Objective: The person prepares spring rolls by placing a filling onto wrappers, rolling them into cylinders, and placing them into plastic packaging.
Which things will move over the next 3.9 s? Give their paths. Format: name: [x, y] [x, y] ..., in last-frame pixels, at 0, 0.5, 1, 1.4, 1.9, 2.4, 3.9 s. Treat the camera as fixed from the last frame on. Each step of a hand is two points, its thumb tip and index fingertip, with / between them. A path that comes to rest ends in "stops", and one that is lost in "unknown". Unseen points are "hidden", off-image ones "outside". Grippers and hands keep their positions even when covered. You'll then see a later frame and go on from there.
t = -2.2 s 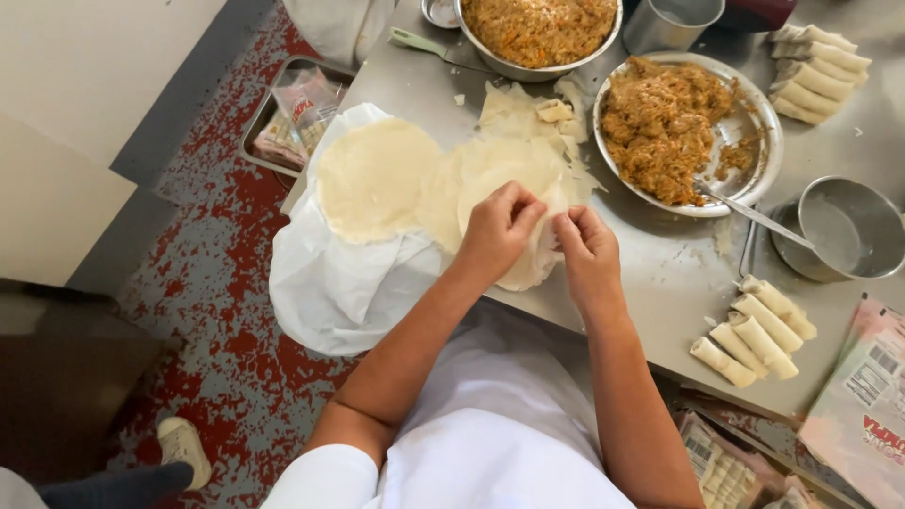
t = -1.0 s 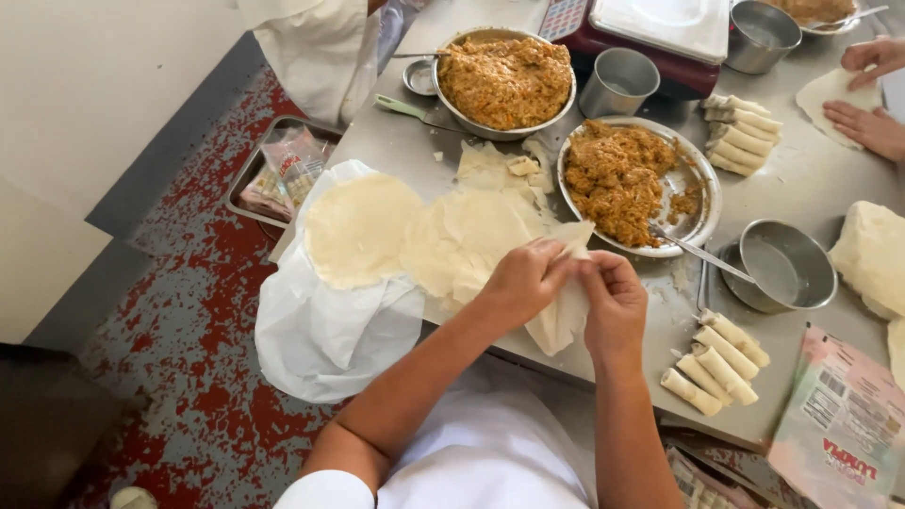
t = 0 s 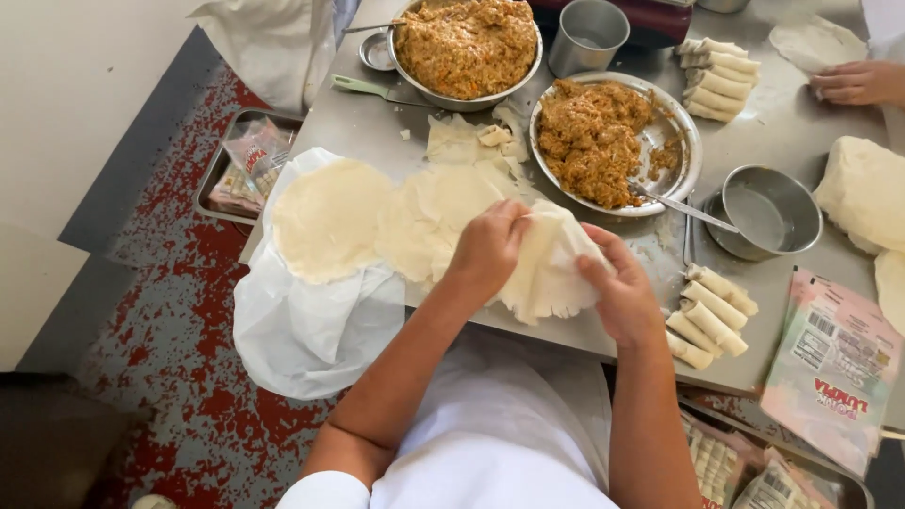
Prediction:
thin round wrapper / spring roll: [552, 266] [562, 268] [567, 267] [581, 254] [572, 262] [590, 262] [577, 288]
round pale wrapper sheet: [537, 266] [548, 268] [553, 274] [553, 249] [540, 255] [525, 244] [501, 253]
left hand: [528, 220]/[532, 217] [540, 231]/[547, 221] [556, 239]/[545, 241] [578, 245]/[542, 235] [542, 233]/[515, 256] [513, 230]/[506, 243] [502, 236]/[488, 233]
right hand: [576, 259]/[582, 230] [603, 246]/[606, 239] [572, 248]/[584, 251] [600, 235]/[604, 229] [556, 235]/[570, 230] [590, 234]/[594, 236] [547, 267]/[559, 250]

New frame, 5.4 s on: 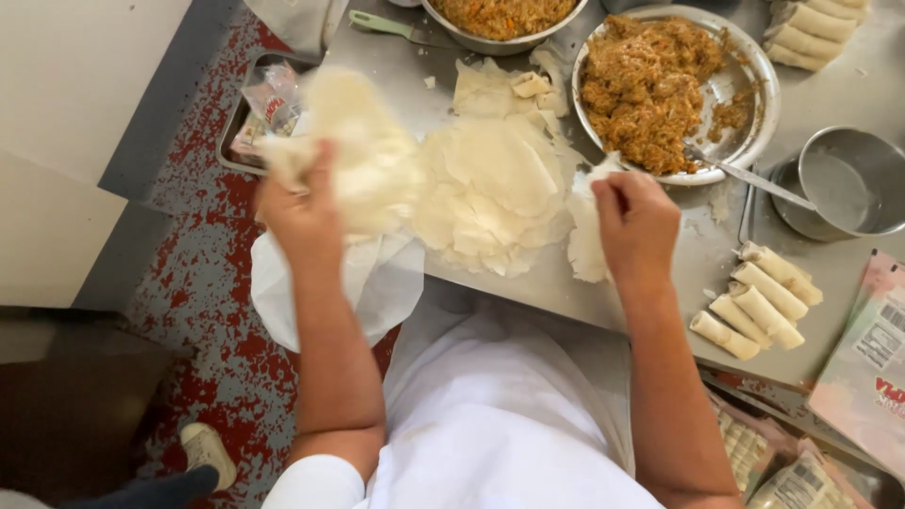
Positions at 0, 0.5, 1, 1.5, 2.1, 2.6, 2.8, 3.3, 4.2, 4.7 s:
thin round wrapper / spring roll: [591, 226] [528, 206] [592, 253] [604, 245] [598, 241] [595, 261] [599, 250] [597, 268] [605, 260] [616, 264]
round pale wrapper sheet: [351, 153] [476, 189] [511, 183] stops
thin round pale wrapper sheet: hidden hidden [587, 253] [599, 244] [588, 243] [580, 270] [577, 260] [586, 269] [559, 243] [541, 229]
left hand: [327, 162]/[319, 157] [479, 174]/[486, 165] [522, 274]/[534, 197] [551, 273]/[546, 208] [550, 270]/[550, 212] [537, 263]/[553, 225] [564, 237]/[568, 210] [563, 238]/[565, 239] [533, 186]/[524, 207] [511, 186]/[518, 191]
right hand: [593, 181]/[600, 190] [575, 172]/[536, 151] [648, 252]/[651, 251] [554, 281]/[558, 279] [594, 266]/[599, 268] [610, 241]/[613, 237] [603, 250]/[597, 249] [630, 237]/[630, 236] [643, 226]/[644, 239] [642, 245]/[649, 243]

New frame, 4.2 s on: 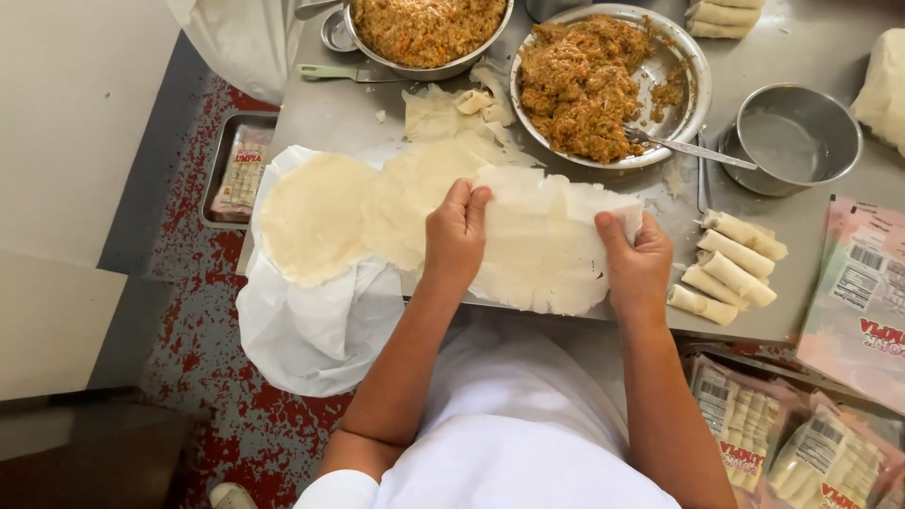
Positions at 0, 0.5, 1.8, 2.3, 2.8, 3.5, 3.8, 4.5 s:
thin round wrapper / spring roll: [568, 247] [581, 250] [595, 236] [602, 259] [608, 232] [594, 256] [595, 257] [586, 263]
thin round pale wrapper sheet: [520, 240] [499, 229] [525, 234] [411, 203] stops
left hand: [485, 190]/[482, 212] [463, 195]/[472, 198] [510, 221]/[507, 197] [582, 248]/[559, 165] [575, 200]/[573, 195] [571, 292]/[567, 301] [561, 261]/[582, 244] [596, 287]/[564, 228]
right hand: [598, 209]/[603, 221] [600, 227]/[608, 224] [628, 189]/[640, 196] [612, 219]/[622, 213] [668, 220]/[672, 209] [772, 129]/[772, 136] [771, 157]/[768, 121] [582, 213]/[587, 177]

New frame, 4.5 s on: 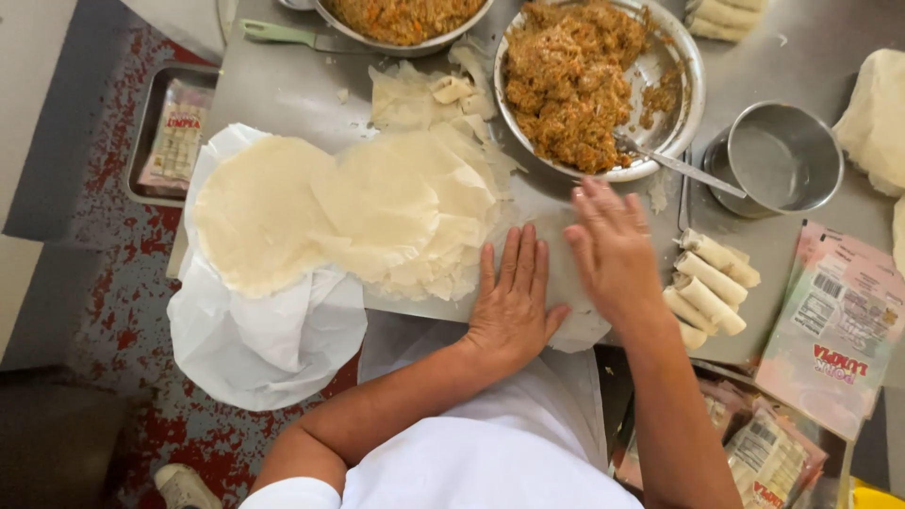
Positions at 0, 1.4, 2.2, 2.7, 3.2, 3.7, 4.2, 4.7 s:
metal fork: [679, 167] [699, 133] [635, 311] [672, 127] [690, 172] [619, 327] [593, 303] [654, 146]
dollop of orange filling: hidden [658, 94] [549, 314] [549, 314] [549, 314] [549, 314] [549, 309] [568, 307]
left hand: [570, 307]/[542, 244] [562, 341]/[564, 282] [553, 346]/[551, 268] [555, 343]/[548, 265] [554, 341]/[541, 266] [554, 341]/[545, 275] [545, 335]/[537, 337] [554, 302]/[544, 308]
right hand: [564, 231]/[570, 190] [725, 155]/[717, 136] [658, 318]/[646, 309] [685, 129]/[678, 122] [724, 191]/[721, 178] [654, 344]/[636, 328] [627, 315]/[615, 316] [656, 140]/[657, 145]

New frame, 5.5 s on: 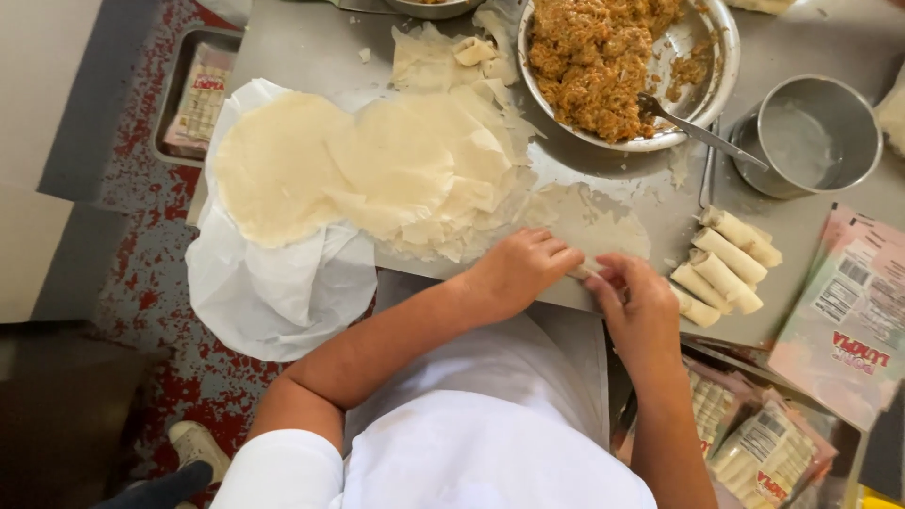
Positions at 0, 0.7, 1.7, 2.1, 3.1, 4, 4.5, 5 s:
thin round wrapper / spring roll: [580, 247] [593, 241] [589, 232] [585, 220] [587, 231] [586, 219] [587, 215] [592, 206]
left hand: [563, 260]/[570, 261] [579, 262]/[582, 255] [584, 260]/[593, 242] [586, 264]/[593, 258] [568, 239]/[563, 241] [572, 218]/[570, 219] [576, 198]/[580, 204] [576, 196]/[578, 202]
right hand: [588, 281]/[599, 265] [608, 259]/[608, 246] [615, 244]/[608, 213] [595, 242]/[574, 204] [589, 257]/[594, 254] [593, 234]/[592, 220] [599, 219]/[599, 212] [593, 226]/[600, 197]

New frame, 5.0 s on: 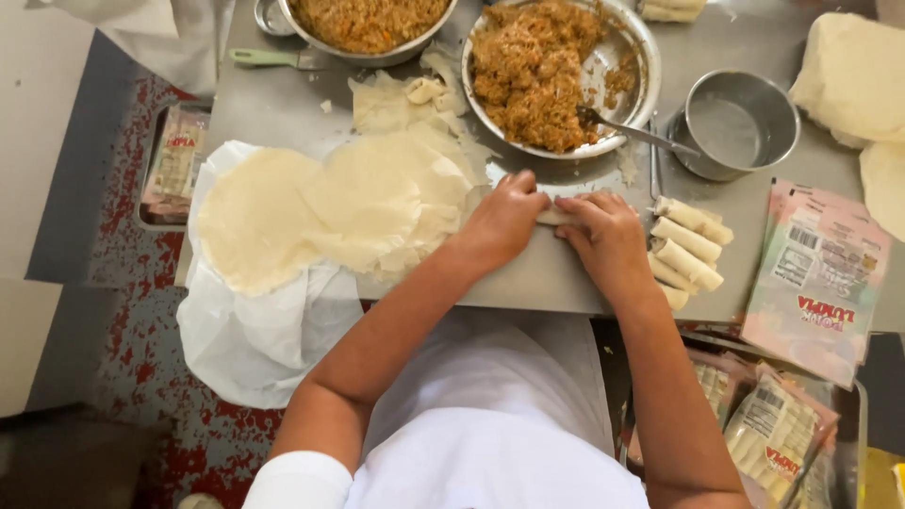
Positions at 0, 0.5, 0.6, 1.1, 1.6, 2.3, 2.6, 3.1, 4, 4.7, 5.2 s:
thin round wrapper / spring roll: [553, 213] [556, 203] [559, 203] [570, 201] [562, 254] [556, 239] [559, 262] [655, 286] [649, 296] [649, 296] hidden
thin round pale wrapper sheet: [362, 206] [362, 206] [362, 206] [362, 206] [362, 206] [362, 206] [362, 206] [362, 206] [362, 206] [374, 195] [448, 193]
left hand: [536, 206]/[539, 211] [527, 198]/[533, 201] [529, 193]/[535, 197] [560, 184]/[579, 168] [556, 266]/[557, 218] [559, 246]/[553, 219] [570, 280]/[570, 249] [609, 292]/[634, 274] [548, 269]/[529, 271] [425, 256]/[388, 205] [380, 175]/[382, 159]
right hand: [557, 231]/[558, 204] [572, 201]/[571, 197] [573, 198]/[572, 193] [568, 205]/[573, 192] [573, 260]/[577, 233] [553, 272]/[585, 232] [586, 269]/[587, 256] [671, 299]/[684, 287] [620, 284]/[619, 302] [414, 210]/[408, 204] [467, 117]/[470, 106]

